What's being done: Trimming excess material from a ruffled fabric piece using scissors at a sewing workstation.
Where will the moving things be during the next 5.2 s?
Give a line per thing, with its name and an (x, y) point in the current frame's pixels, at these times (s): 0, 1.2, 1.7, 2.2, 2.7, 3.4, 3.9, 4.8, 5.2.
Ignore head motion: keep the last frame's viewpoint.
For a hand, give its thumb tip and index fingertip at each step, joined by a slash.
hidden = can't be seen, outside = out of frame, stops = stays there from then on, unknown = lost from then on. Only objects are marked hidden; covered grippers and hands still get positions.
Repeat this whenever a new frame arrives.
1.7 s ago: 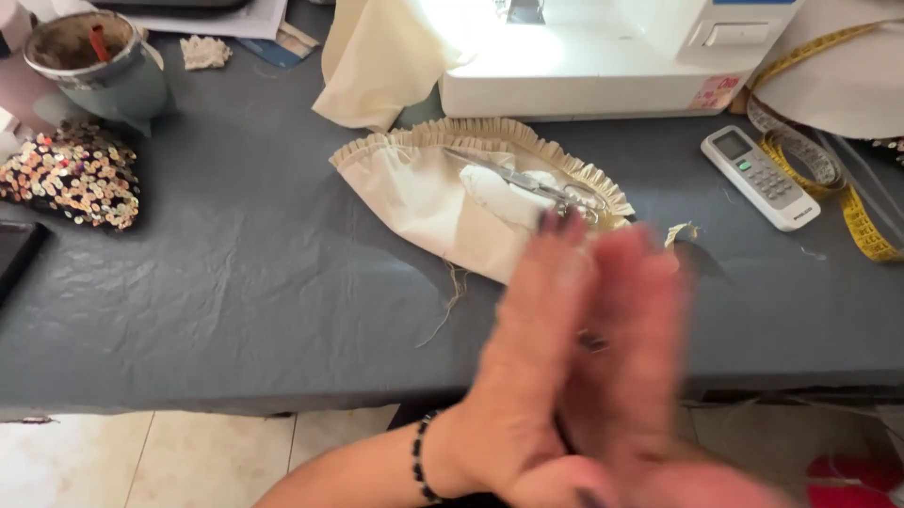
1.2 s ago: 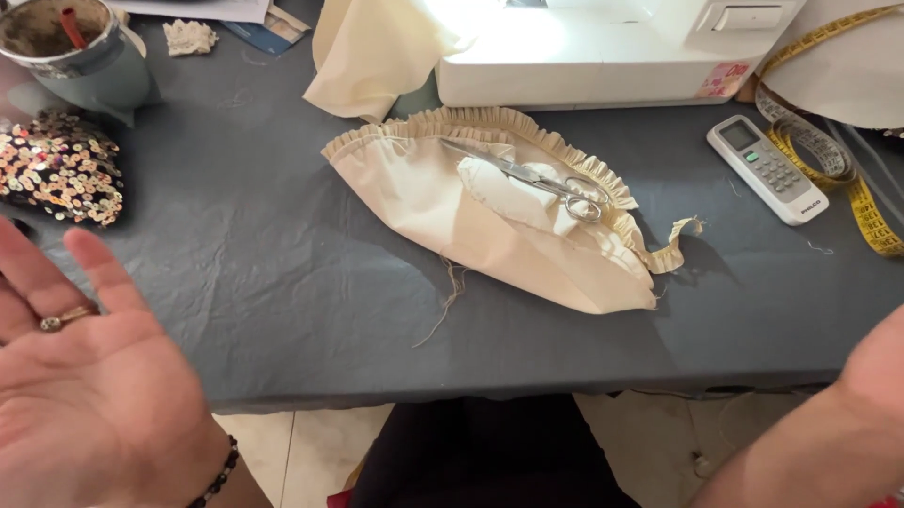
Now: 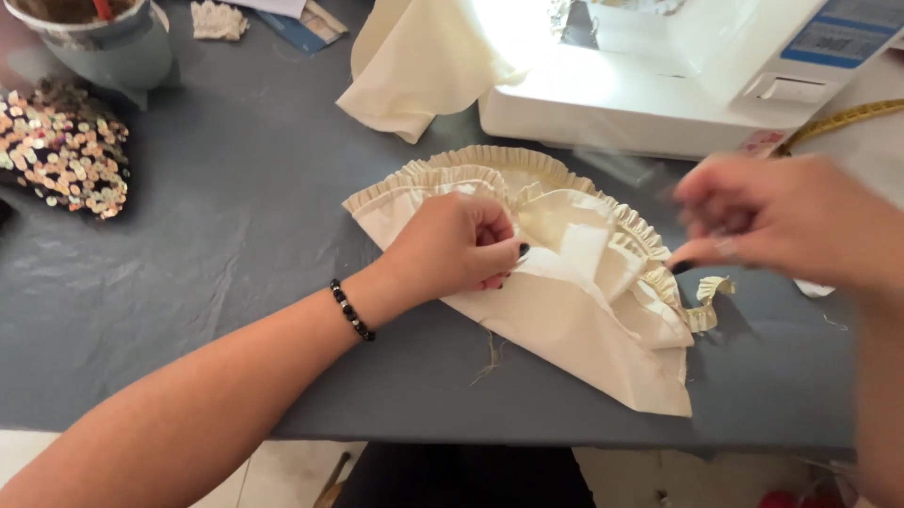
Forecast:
metal scissors: hidden (673, 166) (632, 286) (622, 301) stops
cream ruffled fabric piece: (544, 282) (575, 288) (550, 277) (544, 282) stops
left hand: (502, 252)/(496, 269) (546, 234)/(554, 247) (538, 216)/(543, 224) (531, 221)/(543, 226) stops
right hand: (682, 265)/(680, 218) (605, 214)/(645, 205) (703, 379)/(674, 375) (663, 377)/(678, 376) (649, 368)/(677, 374) (631, 370)/(674, 372) (670, 377)/(682, 371) (644, 369)/(674, 372) (634, 369)/(671, 373)

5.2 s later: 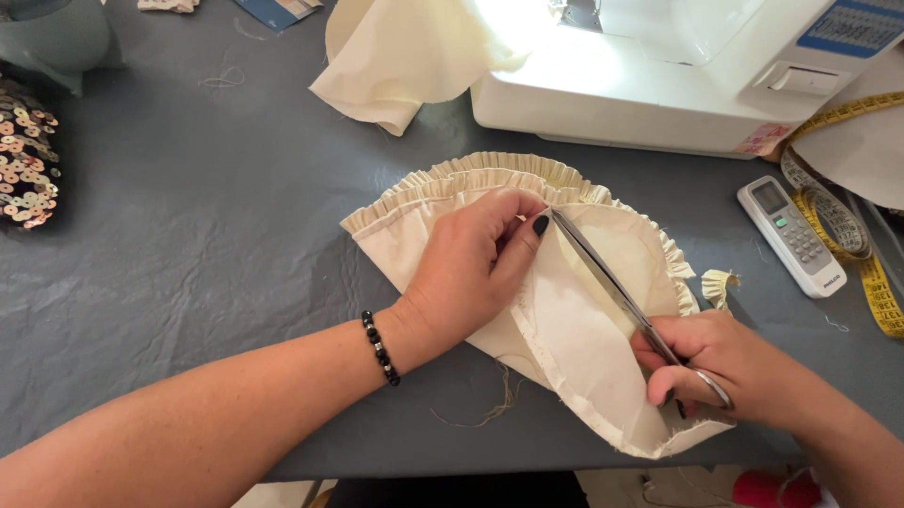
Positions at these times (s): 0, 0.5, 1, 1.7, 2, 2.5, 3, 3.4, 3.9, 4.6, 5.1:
metal scissors: (643, 322) (647, 319) (620, 174) (614, 189) (627, 177) (692, 146) (662, 344) (648, 334) (647, 332) (649, 330) (657, 351)
cream ruffled fabric piece: (548, 296) (549, 297) (561, 295) (568, 298) (570, 298) (564, 287) (545, 291) (539, 296) stops
left hand: (534, 225)/(541, 229) (533, 222)/(542, 228) (546, 233)/(550, 239) (552, 241)/(560, 245) (550, 248)/(561, 249) (542, 224)/(543, 233) (524, 219)/(511, 252) (517, 226)/(519, 255) (517, 227)/(515, 254) (518, 228)/(531, 243) (520, 228)/(538, 241)
right hand: (640, 382)/(676, 383) (643, 388)/(683, 380) (582, 230)/(587, 201) (584, 239)/(595, 240) (593, 237)/(604, 238) (619, 224)/(643, 216) (690, 414)/(697, 397) (668, 404)/(686, 391) (660, 402)/(689, 390) (631, 401)/(691, 392) (691, 423)/(687, 404)

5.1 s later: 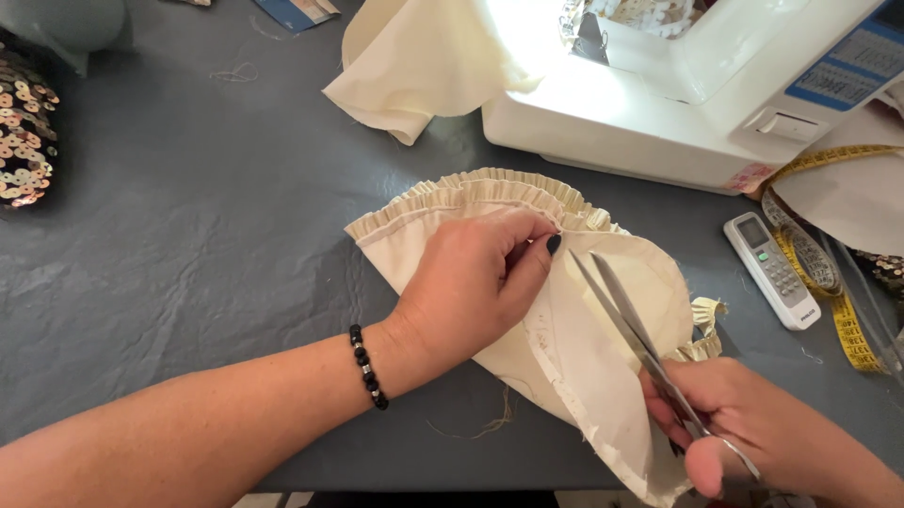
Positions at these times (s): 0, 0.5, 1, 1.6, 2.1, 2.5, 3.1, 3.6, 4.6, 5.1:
metal scissors: (661, 378) (655, 362) (653, 351) (656, 346) (629, 204) (637, 204) (622, 232) (613, 247) (676, 364) (649, 370)
cream ruffled fabric piece: (554, 317) (556, 316) (556, 315) (552, 314) (561, 319) (574, 320) (573, 328) (569, 330) (558, 318) (541, 319)
left hand: (537, 247)/(553, 261) (537, 251)/(548, 265) (538, 250)/(553, 258) (530, 250)/(546, 263) (548, 265)/(558, 271) (557, 276)/(557, 289) (596, 284)/(569, 276) (581, 302)/(560, 284) (533, 251)/(518, 280) (521, 250)/(506, 281)
right hand: (701, 452)/(686, 432) (688, 434)/(691, 420) (652, 425)/(688, 408) (638, 428)/(685, 411) (591, 260)/(593, 251) (596, 263)/(611, 266) (593, 289)/(602, 286) (589, 297)/(599, 290) (673, 433)/(683, 423) (671, 435)/(688, 426)

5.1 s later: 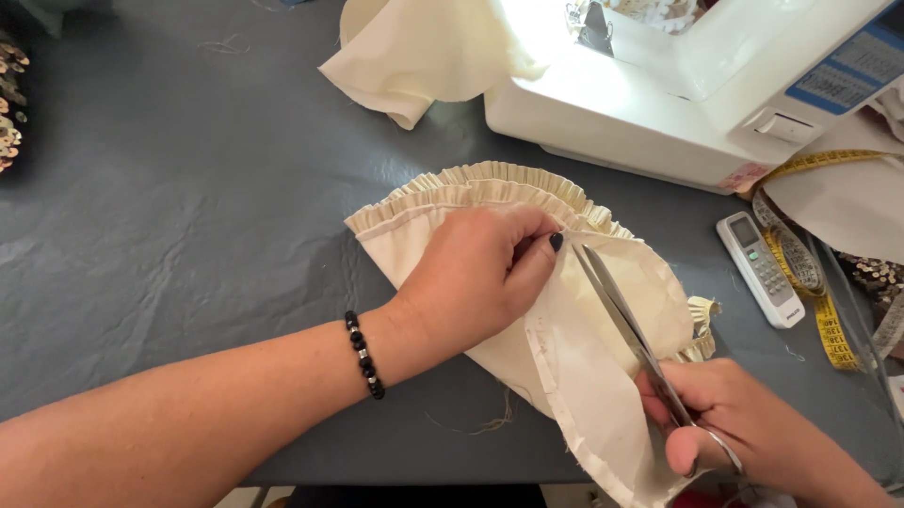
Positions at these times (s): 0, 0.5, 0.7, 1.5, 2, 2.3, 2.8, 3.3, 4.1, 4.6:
metal scissors: (653, 370) (653, 367) (650, 362) (656, 363) (665, 365) (660, 377) (655, 360) (653, 350) (649, 181) (641, 228)
cream ruffled fabric piece: (554, 317) (553, 321) (551, 320) (553, 322) (553, 320) (558, 318) (558, 317) (559, 318) (590, 324) (592, 322)
left hand: (534, 246)/(518, 277) (534, 247)/(518, 278) (533, 247)/(514, 275) (538, 245)/(528, 279) (536, 245)/(537, 274) (542, 247)/(530, 281) (542, 246)/(528, 278) (542, 248)/(539, 274) (565, 252)/(576, 265) (558, 278)/(546, 257)
right hand: (678, 436)/(688, 425) (678, 438)/(684, 424) (672, 436)/(686, 421) (681, 432)/(688, 428) (698, 432)/(694, 431) (709, 438)/(688, 430) (692, 429)/(683, 428) (661, 432)/(689, 414) (605, 243)/(615, 249) (606, 280)/(610, 262)

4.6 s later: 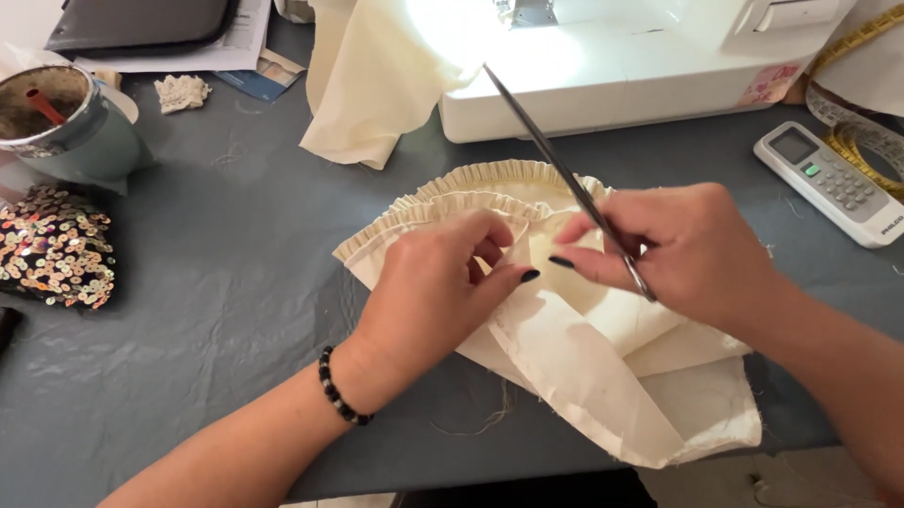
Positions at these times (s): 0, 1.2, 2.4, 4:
metal scissors: (586, 202) (592, 206) (595, 309) hidden
cream ruffled fabric piece: (558, 310) (546, 320) (455, 300) (359, 363)
left hand: (521, 273)/(502, 256) (495, 259)/(488, 292) (434, 251)/(418, 279) (69, 342)/outside
right hand: (563, 264)/(566, 245) (552, 263)/(571, 243) (619, 365)/(657, 345) unknown

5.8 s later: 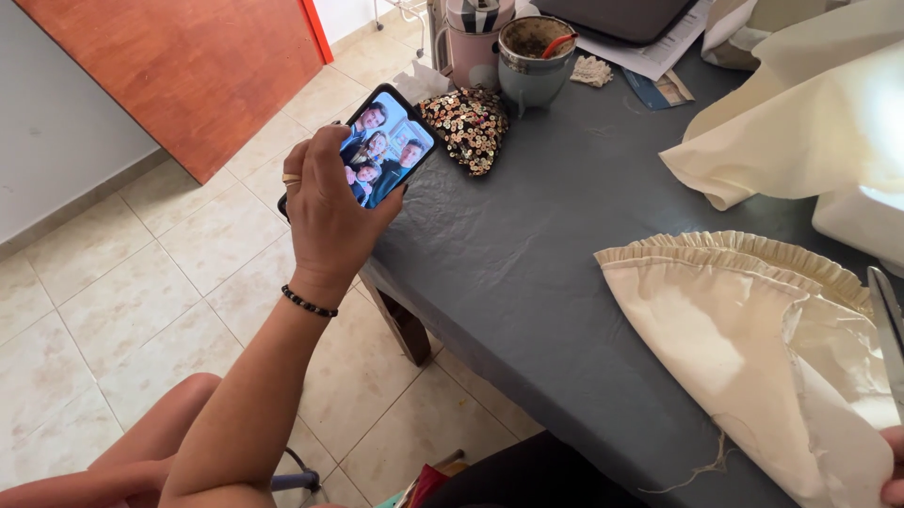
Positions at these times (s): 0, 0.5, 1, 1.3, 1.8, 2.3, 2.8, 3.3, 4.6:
metal scissors: hidden (883, 398) outside outside outside outside outside outside outside
cream ruffled fabric piece: (756, 353) (756, 353) (756, 353) (756, 353) (890, 400) (891, 404) (860, 375) (847, 364) (805, 342)
black smartphone: (370, 152) (370, 174) (377, 181) stops
left hand: (393, 189)/(344, 128) (394, 192)/(343, 139) (652, 271)/(631, 245) outside/(787, 332) (812, 351)/(755, 335) (812, 362)/(773, 346) (833, 348)/(779, 343) (784, 298)/(755, 316) (764, 277)/(747, 296)

